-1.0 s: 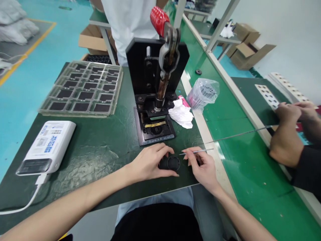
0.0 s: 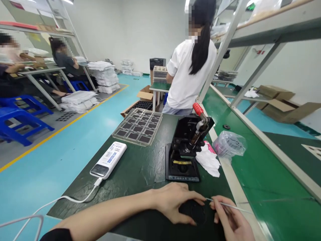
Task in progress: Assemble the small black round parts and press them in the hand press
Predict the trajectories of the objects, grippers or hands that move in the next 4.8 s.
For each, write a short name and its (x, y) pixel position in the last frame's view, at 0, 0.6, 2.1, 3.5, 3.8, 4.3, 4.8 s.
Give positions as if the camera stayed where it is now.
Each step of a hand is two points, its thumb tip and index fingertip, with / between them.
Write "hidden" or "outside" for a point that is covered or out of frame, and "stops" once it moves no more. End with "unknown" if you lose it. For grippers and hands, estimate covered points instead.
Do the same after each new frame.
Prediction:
small black round part: (196, 212) (195, 201) (195, 204) stops
thin metal pick tool: (227, 205) (225, 197) (213, 201) (216, 202) (211, 201) (206, 195) (210, 198)
left hand: (216, 237)/(226, 202) (216, 226)/(226, 198) (218, 229)/(220, 194) (219, 231)/(218, 195) (220, 230)/(218, 195) stops
right hand: (234, 207)/(231, 201) (238, 202)/(240, 212) (230, 203)/(228, 210) (237, 203)/(228, 208) (227, 204)/(219, 204) (223, 201)/(220, 211) (228, 201)/(224, 209)

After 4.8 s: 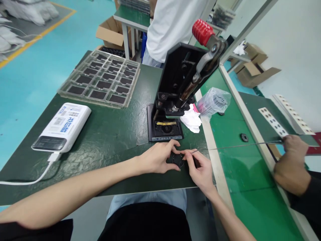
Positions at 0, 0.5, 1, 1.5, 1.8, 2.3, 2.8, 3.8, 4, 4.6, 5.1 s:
small black round part: (176, 160) (176, 159) (176, 156) (177, 152) (176, 153) (176, 154) (176, 158) (176, 161) (176, 160) (177, 162) (176, 157)
thin metal pick tool: (190, 153) (195, 152) (197, 150) (198, 146) (198, 148) (197, 147) (200, 152) (198, 154) (198, 155) (195, 159) (199, 154)
left hand: (198, 172)/(197, 150) (197, 173)/(197, 149) (196, 169)/(201, 141) (195, 165)/(203, 143) (195, 166)/(203, 149) (195, 167)/(203, 151) (197, 170)/(202, 155) (198, 170)/(202, 156) (201, 170)/(203, 158) (200, 162)/(199, 164) (199, 165)/(201, 154)
right hand: (205, 153)/(201, 158) (210, 151)/(204, 156) (211, 151)/(203, 154) (210, 151)/(201, 153) (209, 153)/(200, 156) (210, 152)/(200, 156) (211, 152)/(203, 155) (206, 153)/(203, 159) (205, 154)/(204, 163) (204, 156)/(202, 168) (211, 154)/(205, 157)

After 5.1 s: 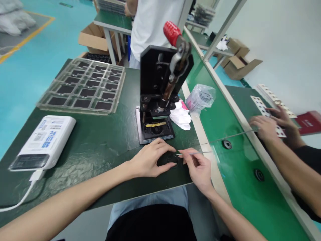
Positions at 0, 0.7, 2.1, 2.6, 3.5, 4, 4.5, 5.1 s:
small black round part: (170, 159) (173, 161) (170, 163) (158, 130) (148, 133) (148, 133) (148, 133) (153, 120)
thin metal pick tool: (192, 153) (207, 161) (189, 152) (223, 169) (208, 155) (193, 140) (191, 133) (189, 127)
hand press lever with red grip: (172, 33) (172, 33) (172, 33) (172, 33) (167, 36) (184, 108) (162, 27) (162, 27)
left hand: (193, 164)/(194, 153) (193, 170)/(194, 152) (194, 170)/(194, 151) (178, 133)/(172, 123) (179, 136)/(163, 123) (180, 137)/(161, 116) (177, 135)/(159, 119) (173, 133)/(166, 132)
right hand: (204, 152)/(198, 156) (214, 160)/(209, 163) (206, 148)/(203, 154) (230, 162)/(221, 161) (215, 5)/(203, 39) (194, 111)/(200, 114) unknown

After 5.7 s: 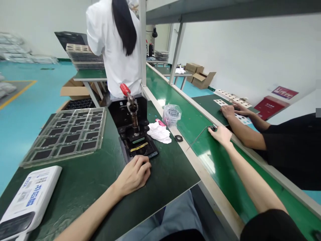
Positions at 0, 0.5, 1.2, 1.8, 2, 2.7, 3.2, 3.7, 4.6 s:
small black round part: (179, 139) (177, 141) (178, 141) (161, 171) (150, 189) (147, 193) (147, 187) stops
thin metal pick tool: hidden hidden hidden hidden hidden hidden (185, 172) (173, 174) (173, 177)
left hand: (167, 166)/(169, 167) (168, 166)/(171, 165) (168, 168)/(173, 165) (172, 171)/(178, 166) (176, 173)/(179, 164) (182, 182)/(182, 169) (182, 187)/(180, 164) (186, 189)/(179, 165) (186, 189)/(180, 164)
right hand: (227, 128)/(232, 131) (198, 141)/(201, 137) (196, 136)/(197, 134) unknown

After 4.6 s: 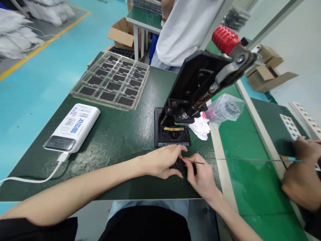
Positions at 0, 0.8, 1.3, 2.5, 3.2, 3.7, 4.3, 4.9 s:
small black round part: (180, 167) (178, 165) (178, 165) (179, 165) (178, 164) (171, 131) (171, 135) (171, 135)
thin metal pick tool: (194, 162) (206, 163) (197, 163) (192, 162) (245, 193) (237, 186) (306, 104) hidden
hand press lever with red grip: (226, 40) (226, 40) (226, 40) (226, 40) (226, 40) (226, 40) (226, 40) outside
left hand: (201, 179)/(205, 154) (201, 178)/(204, 154) (201, 177)/(205, 154) (200, 177)/(203, 157) (199, 177)/(201, 155) (195, 137)/(187, 125) (197, 146)/(193, 144) (197, 157)/(195, 158)
right hand: (206, 160)/(203, 163) (229, 167)/(220, 156) (221, 168)/(216, 161) (208, 163)/(207, 167) (246, 183)/(244, 179) (250, 185)/(239, 180) (312, 100)/(275, 95) outside

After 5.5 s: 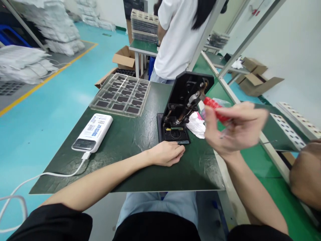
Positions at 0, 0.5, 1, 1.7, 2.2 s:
small black round part: (175, 134) (175, 134) (176, 131) (287, 142) (269, 130)
thin metal pick tool: (246, 110) (231, 82) hidden hidden hidden
hand press lever with red grip: (216, 109) (199, 58) stops
right hand: (228, 103)/(237, 101) (242, 71)/(231, 87) (187, 131)/(200, 134) (297, 149)/(303, 152) unknown

